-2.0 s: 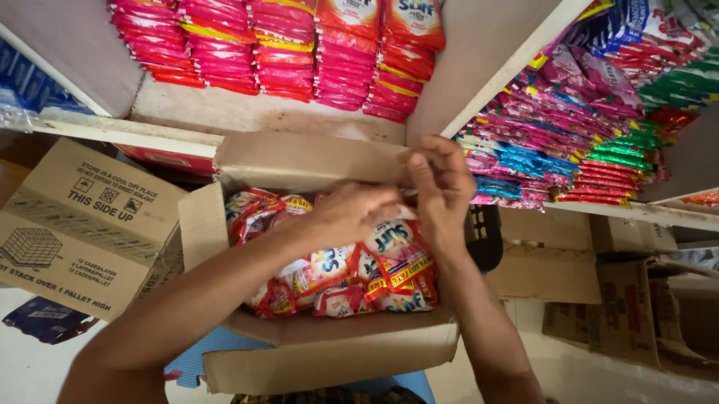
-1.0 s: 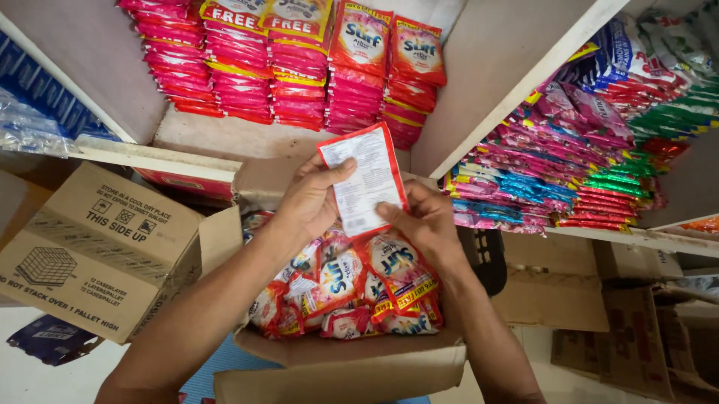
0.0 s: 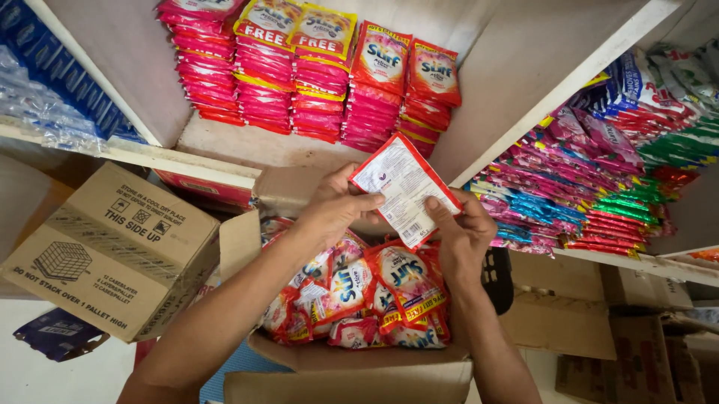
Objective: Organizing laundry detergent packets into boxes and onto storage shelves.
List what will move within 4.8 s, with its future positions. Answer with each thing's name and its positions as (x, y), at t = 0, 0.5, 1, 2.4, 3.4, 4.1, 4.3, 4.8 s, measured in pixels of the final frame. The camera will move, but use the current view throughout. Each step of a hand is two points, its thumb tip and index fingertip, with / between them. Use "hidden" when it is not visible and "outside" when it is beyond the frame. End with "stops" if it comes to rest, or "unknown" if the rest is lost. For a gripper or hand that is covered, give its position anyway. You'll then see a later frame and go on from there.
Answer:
red Surf detergent sachet: (406, 191) (418, 181) (375, 197) (389, 194) (391, 195) (390, 196) (387, 196) (381, 189)
left hand: (382, 196)/(381, 179) (385, 195)/(379, 196) (373, 198)/(381, 174) (357, 163)/(376, 160) (386, 202)/(385, 180) (375, 176)/(387, 168) (364, 164)/(385, 164) (340, 150)/(374, 157)
right hand: (433, 201)/(436, 194) (426, 203)/(433, 197) (402, 227)/(420, 190) (416, 209)/(422, 185) (411, 214)/(418, 193) (415, 206)/(412, 206) (416, 207)/(416, 213) (419, 209)/(417, 204)

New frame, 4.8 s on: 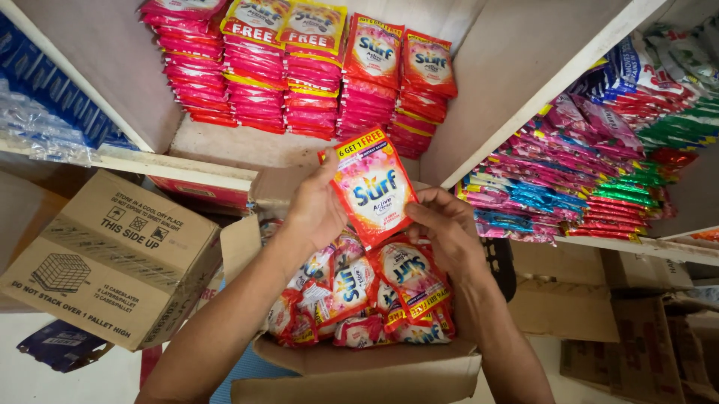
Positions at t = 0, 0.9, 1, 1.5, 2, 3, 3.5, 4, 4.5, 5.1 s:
red Surf detergent sachet: (372, 187) (381, 194) (381, 190) (377, 187) (377, 186) (360, 172) (354, 136) (367, 74) (380, 37) (376, 38)
left hand: (329, 150)/(364, 155) (369, 196)/(370, 165) (367, 195)/(366, 163) (361, 185)/(346, 144) (363, 184)/(362, 175) (344, 173)/(346, 139) (339, 137)/(343, 100) (349, 59)/(352, 33) (359, 27)/outside (397, 47)/(382, 22)
right hand: (411, 206)/(409, 201) (409, 202)/(402, 196) (408, 202)/(402, 194) (403, 205)/(397, 192) (404, 205)/(398, 191) (402, 205)/(397, 209) (409, 171)/(402, 182) (396, 116)/(402, 89) (404, 68)/(408, 53) (399, 72)/(403, 56)

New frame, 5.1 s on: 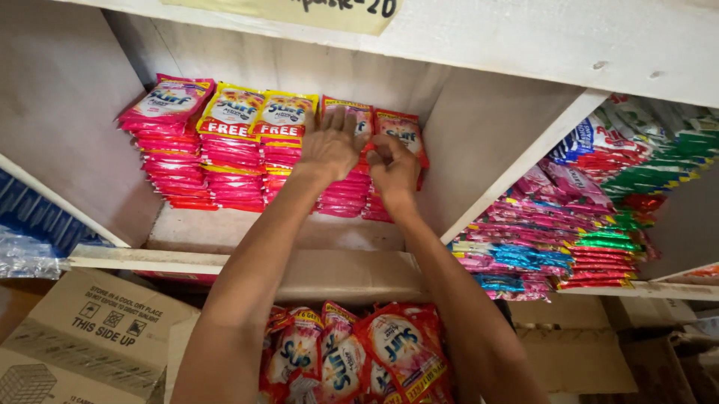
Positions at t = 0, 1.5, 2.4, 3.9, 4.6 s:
red Surf detergent sachet: (347, 126) (345, 156) stops
red Surf detergent sachet: hidden hidden hidden (312, 337) (319, 304)
left hand: (367, 133)/(352, 110) (321, 166)/(319, 139) (276, 337)/(291, 323) (289, 313)/(286, 296) (305, 318)/(306, 298)
right hand: (372, 154)/(375, 139) (354, 277)/(346, 249) (335, 348)/(325, 329) (340, 367)/(321, 322) (345, 322)/(348, 312)

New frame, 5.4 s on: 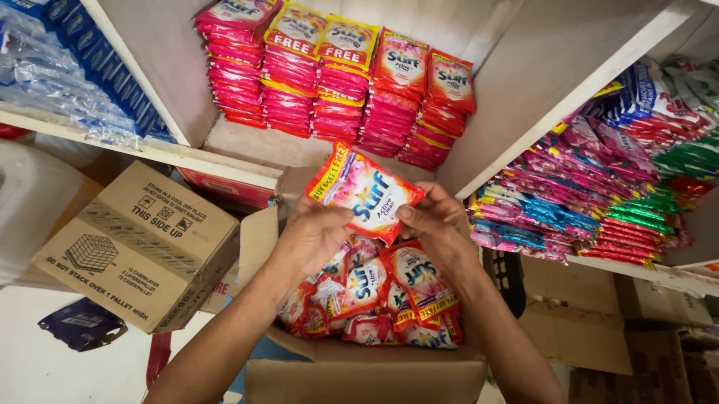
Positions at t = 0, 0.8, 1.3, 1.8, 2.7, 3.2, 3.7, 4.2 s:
red Surf detergent sachet: (366, 194) (362, 194) (379, 205) (382, 212) (386, 229) (386, 231) (364, 202) (362, 204)
left hand: (351, 214)/(355, 182) (361, 218)/(362, 195) (363, 211)/(367, 186) (355, 199)/(373, 198) (359, 199)/(382, 206) (359, 199)/(383, 205) (337, 185)/(355, 181) (366, 222)/(359, 190)
right hand: (405, 208)/(406, 191) (408, 200)/(405, 195) (411, 195)/(404, 195) (410, 195)/(404, 193) (414, 188)/(414, 191) (415, 188)/(422, 194) (387, 216)/(387, 199) (388, 216)/(385, 195)

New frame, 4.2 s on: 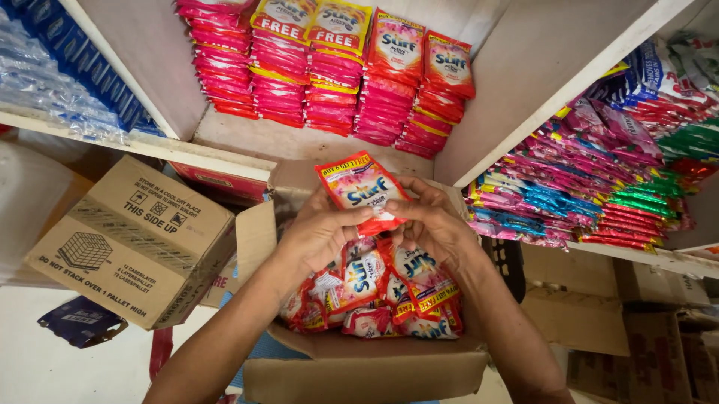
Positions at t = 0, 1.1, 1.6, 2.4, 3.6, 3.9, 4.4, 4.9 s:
red Surf detergent sachet: (363, 194) (353, 164) (353, 165) (360, 191) (370, 196) stops
left hand: (368, 213)/(360, 179) (354, 206)/(338, 157) (362, 199)/(338, 156) (362, 209)/(354, 177) (366, 205)/(364, 170) (364, 206)/(367, 176) (357, 195)/(363, 175) (358, 198)/(367, 181)
right hand: (390, 206)/(386, 185) (379, 211)/(378, 203) (375, 214)/(375, 217) (383, 204)/(383, 184) (383, 203)/(373, 185) (382, 206)/(376, 187) (389, 198)/(392, 196) (407, 184)/(408, 184)

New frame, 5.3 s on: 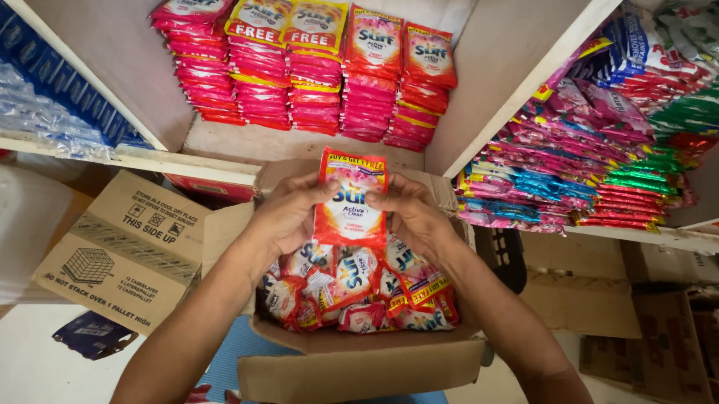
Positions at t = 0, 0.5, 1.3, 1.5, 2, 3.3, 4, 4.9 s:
red Surf detergent sachet: (352, 199) (354, 191) (351, 184) (352, 184) (355, 169) (404, 54) (430, 43) (430, 45)
left hand: (336, 185)/(348, 177) (345, 189)/(344, 133) (342, 210)/(349, 158) (346, 204)/(353, 159) (345, 172)/(353, 143) (391, 62)/(399, 24) (412, 41)/(422, 10) (443, 68)/(442, 41)
right hand: (369, 197)/(366, 182) (368, 198)/(357, 180) (373, 190)/(362, 180) (373, 189)/(368, 183) (386, 176)/(379, 169) (405, 149)/(420, 112) (400, 103)/(427, 55) (396, 134)/(403, 93)

